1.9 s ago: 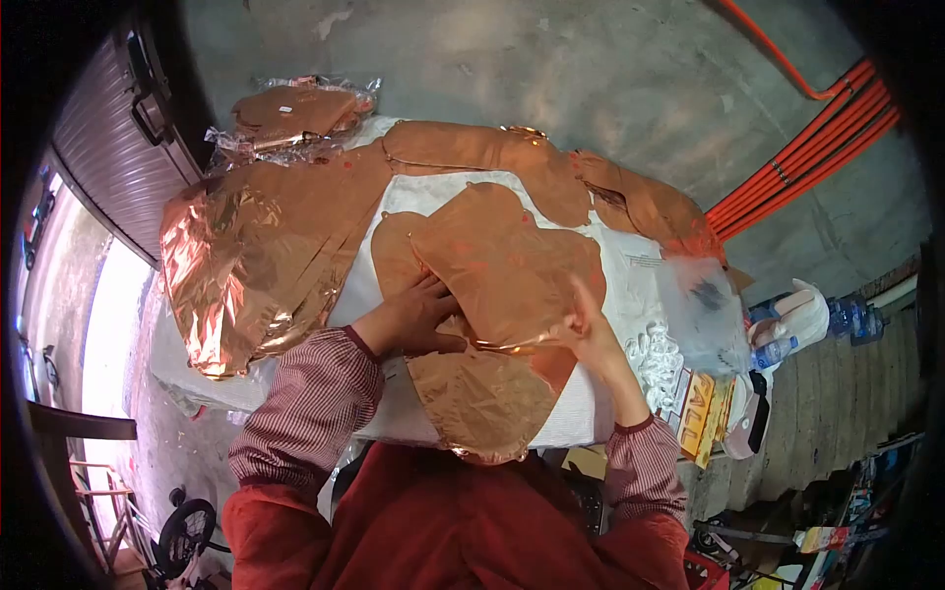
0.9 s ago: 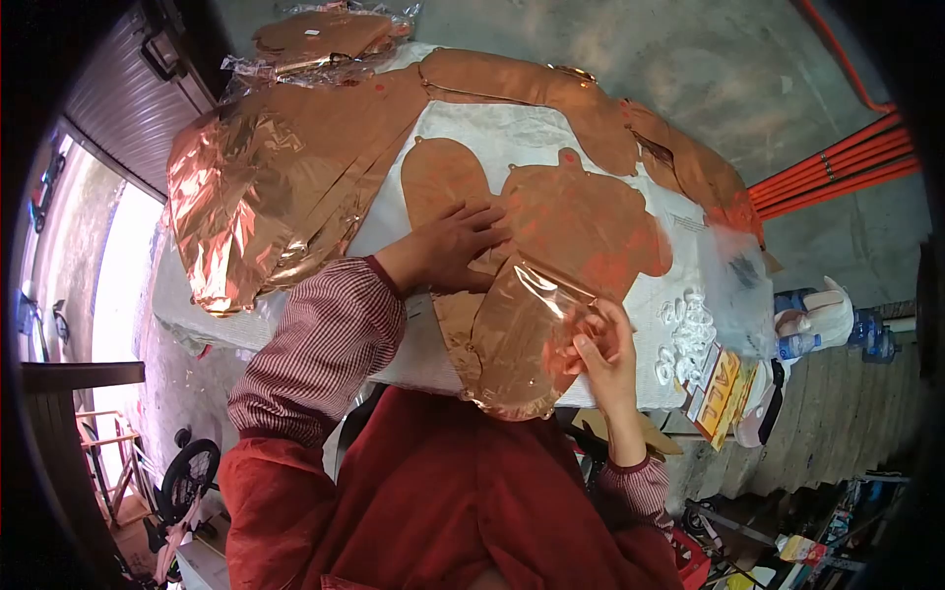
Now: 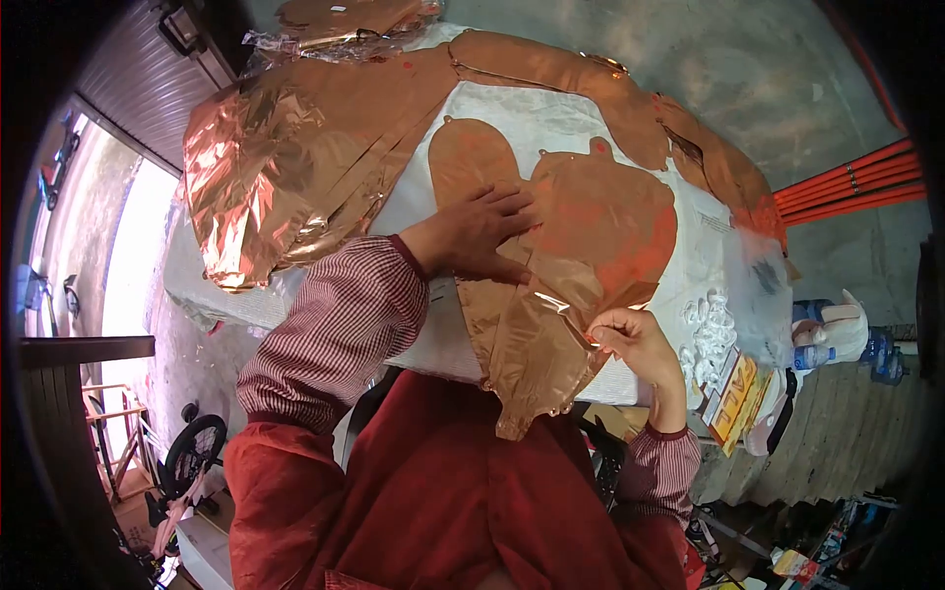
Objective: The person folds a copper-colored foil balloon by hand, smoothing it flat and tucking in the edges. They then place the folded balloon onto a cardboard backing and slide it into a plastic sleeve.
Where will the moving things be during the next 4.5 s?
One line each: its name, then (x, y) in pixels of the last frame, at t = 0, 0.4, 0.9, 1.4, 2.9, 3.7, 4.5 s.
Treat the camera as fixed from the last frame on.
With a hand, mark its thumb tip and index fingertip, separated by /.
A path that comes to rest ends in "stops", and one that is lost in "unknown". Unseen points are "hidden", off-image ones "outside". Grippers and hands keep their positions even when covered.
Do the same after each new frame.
left hand: (522, 281)/(536, 217) (523, 282)/(538, 218) (518, 278)/(538, 225) (520, 278)/(543, 221) (517, 284)/(544, 222) (521, 272)/(547, 212) (521, 237)/(526, 219)
right hand: (593, 330)/(589, 333) (589, 333)/(584, 334) (594, 331)/(591, 307) (601, 325)/(603, 297) (594, 322)/(598, 302) (575, 311)/(597, 267) (574, 312)/(595, 268)

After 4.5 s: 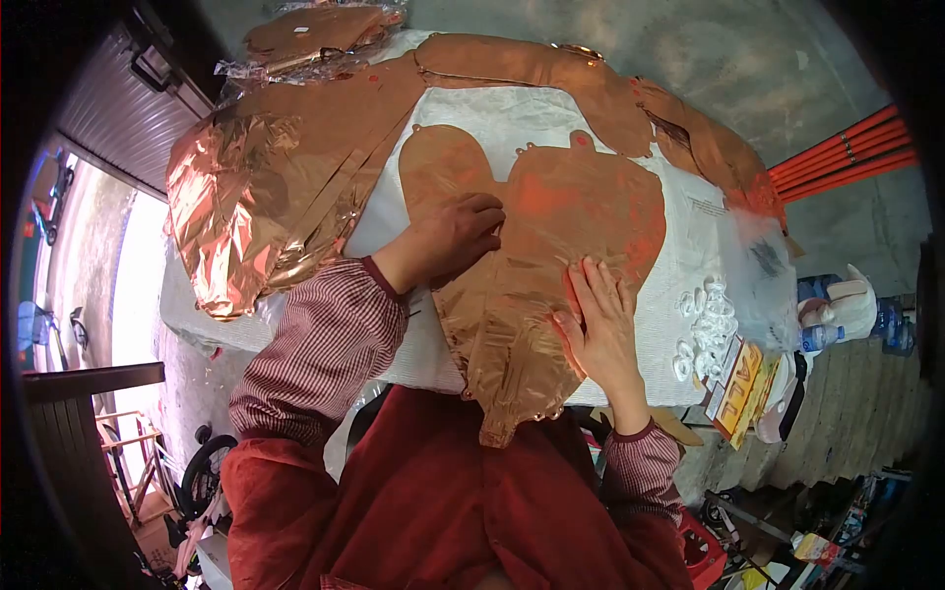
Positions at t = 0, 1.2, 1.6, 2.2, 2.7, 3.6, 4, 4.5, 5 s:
left hand: (496, 242)/(500, 223) (501, 261)/(500, 224) (501, 264)/(514, 222) (504, 283)/(522, 224) (500, 292)/(527, 228) stops

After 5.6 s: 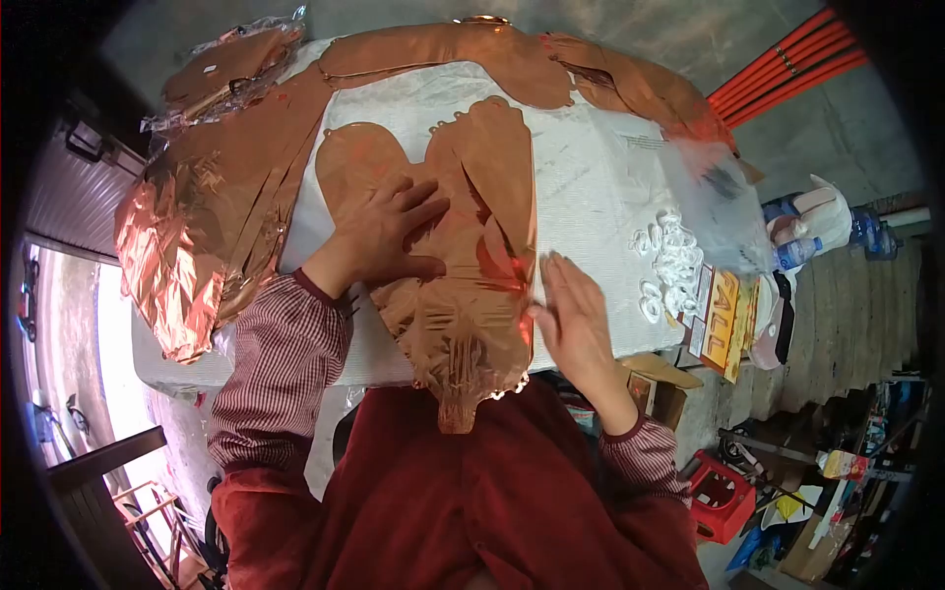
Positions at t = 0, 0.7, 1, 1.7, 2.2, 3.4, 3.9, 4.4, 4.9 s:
left hand: (433, 270)/(446, 199) (433, 269)/(440, 202) (434, 273)/(445, 201) (435, 271)/(444, 204) (499, 308)/(520, 283) (525, 342)/(520, 270) (529, 339)/(518, 271) (528, 337)/(517, 271) (441, 404)/(449, 374)
right hand: (538, 308)/(549, 264) (521, 272)/(530, 225) (509, 270)/(520, 214) (490, 201)/(515, 157) unknown

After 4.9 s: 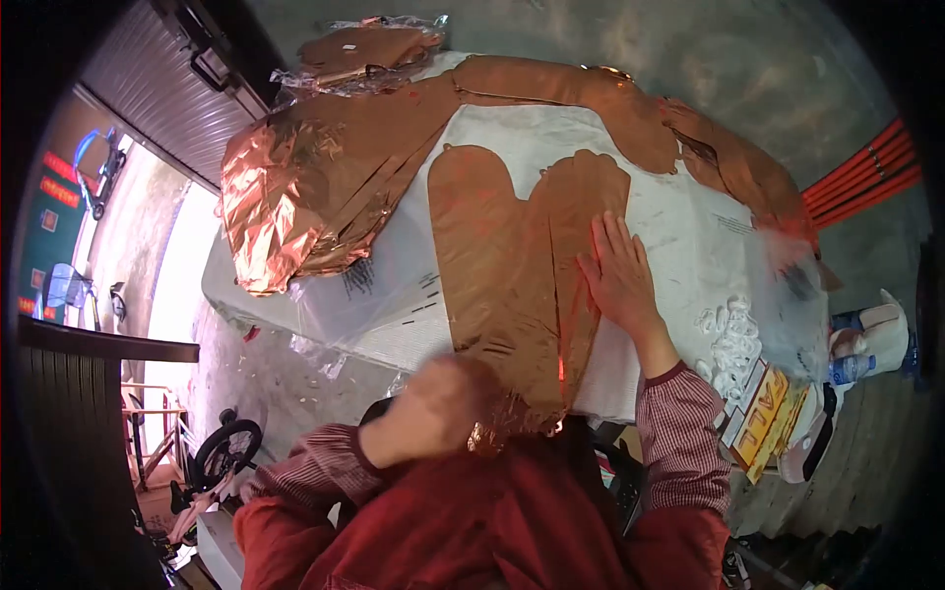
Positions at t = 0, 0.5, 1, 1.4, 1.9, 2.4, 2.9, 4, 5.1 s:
copper foil balloon: (524, 288) (532, 296) (552, 294) (552, 296) (551, 294) (554, 295) (553, 291) (552, 301) (557, 295)
left hand: (480, 411)/(498, 387) (482, 286)/(486, 245) (573, 296)/(582, 268) (573, 265)/(577, 228) (561, 274)/(556, 216) (555, 273)/(550, 213) (546, 306)/(547, 242) (483, 372)/(480, 356) (501, 340)/(511, 302)
right hand: (581, 255)/(599, 216) (579, 258)/(600, 217) (582, 258)/(597, 220) (586, 259)/(598, 222) (600, 256)/(603, 221) (602, 204)/(608, 169) (568, 221)/(583, 182) (568, 222)/(584, 182) (557, 229)/(570, 188)

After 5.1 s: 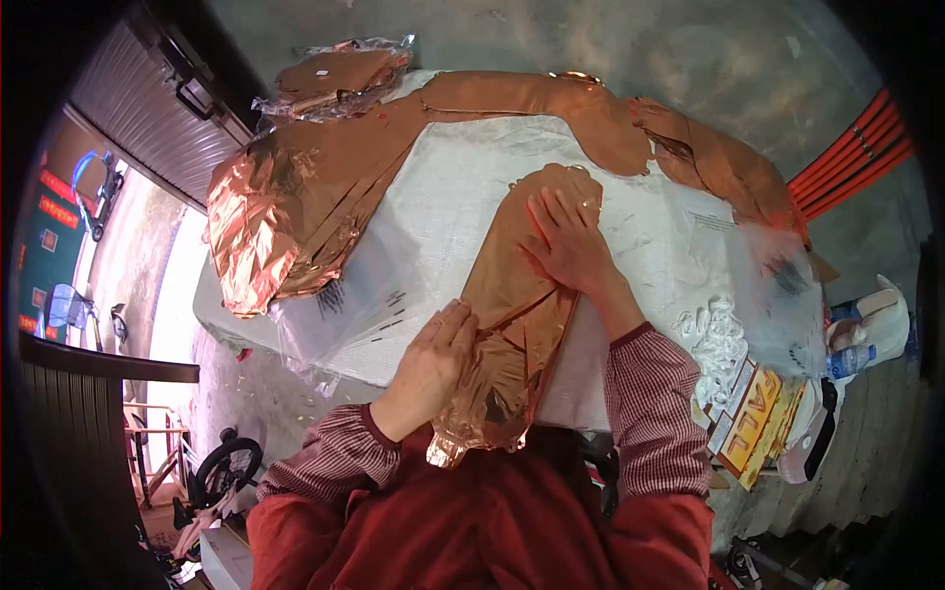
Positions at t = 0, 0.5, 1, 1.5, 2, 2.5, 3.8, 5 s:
left hand: (466, 354)/(472, 316) (474, 317)/(475, 300) (464, 359)/(479, 300) (449, 410)/(474, 384) (522, 413)/(573, 385) (426, 414)/(457, 369) (474, 353)/(499, 322) (481, 314)/(501, 307)
right hand: (523, 240)/(535, 198) (525, 240)/(534, 197) (521, 244)/(535, 199) (521, 247)/(531, 200) (521, 247)/(531, 202) (521, 247)/(530, 201) (505, 203)/(533, 147) (547, 322)/(537, 293)

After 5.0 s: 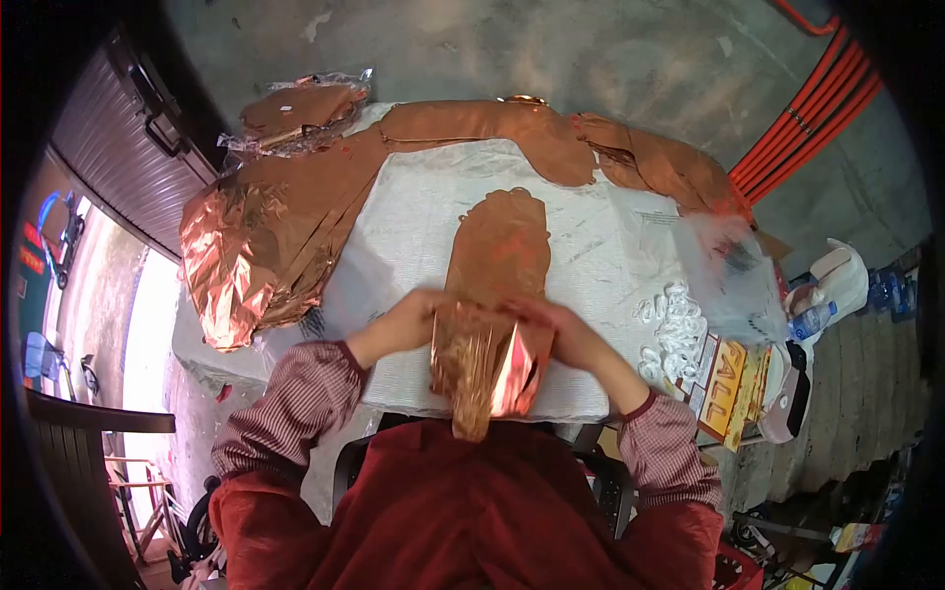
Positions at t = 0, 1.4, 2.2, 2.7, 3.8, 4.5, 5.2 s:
copper foil balloon: (495, 307) (503, 256) (499, 253) (501, 250) (503, 255) (502, 240) (504, 361)
left hand: (458, 324)/(475, 315) (464, 267)/(454, 282) (461, 264)/(455, 278) (493, 293)/(499, 258) unknown
right hand: (518, 325)/(505, 301) (510, 325)/(528, 273) (500, 318)/(520, 265) (499, 315)/(518, 264) (514, 232)/(532, 197) (506, 233)/(505, 228) (534, 359)/(516, 335)

